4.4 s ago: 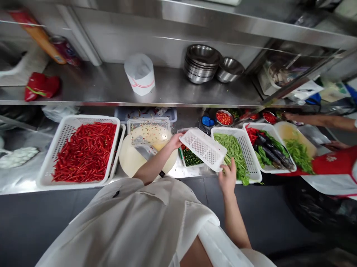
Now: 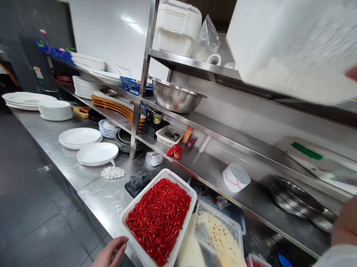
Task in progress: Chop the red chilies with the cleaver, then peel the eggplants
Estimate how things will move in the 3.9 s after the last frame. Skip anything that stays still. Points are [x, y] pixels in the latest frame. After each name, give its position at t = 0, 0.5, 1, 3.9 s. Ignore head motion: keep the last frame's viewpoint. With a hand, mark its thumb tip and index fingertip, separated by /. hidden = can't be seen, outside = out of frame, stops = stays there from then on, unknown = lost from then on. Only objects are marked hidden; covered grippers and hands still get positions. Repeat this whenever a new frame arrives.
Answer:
clear plastic lid: [219, 231] [219, 231] [235, 237] [257, 239]
left hand: [129, 243]/[133, 241] [157, 239]/[160, 238] outside outside

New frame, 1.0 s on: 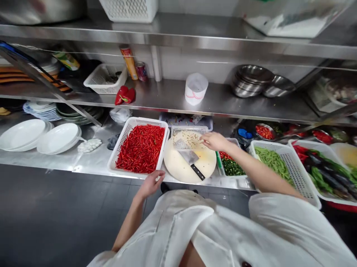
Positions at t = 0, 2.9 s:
clear plastic lid: [189, 138] [212, 130]
left hand: [164, 176]/[165, 174] [197, 175]/[196, 175]
right hand: [208, 147]/[204, 146] [224, 133]/[221, 136]

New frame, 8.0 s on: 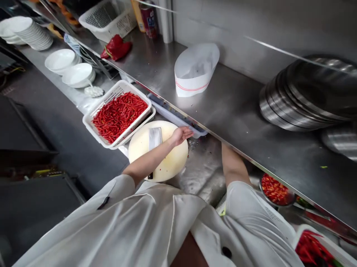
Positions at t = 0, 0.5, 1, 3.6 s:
blue and black cleaning cloth: hidden hidden [192, 163] [200, 175]
left hand: [189, 129]/[189, 129] [186, 124]/[187, 126] [187, 136]/[191, 139] [157, 183]/[159, 186]

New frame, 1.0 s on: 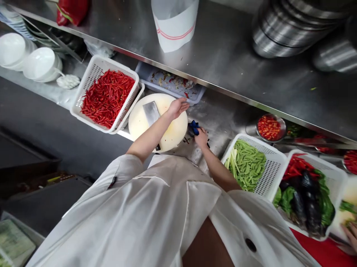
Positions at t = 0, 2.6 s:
blue and black cleaning cloth: [194, 128] [203, 137]
left hand: [184, 99]/[189, 101] [166, 155]/[168, 157]
right hand: [198, 134]/[196, 128] [195, 139]/[211, 135]

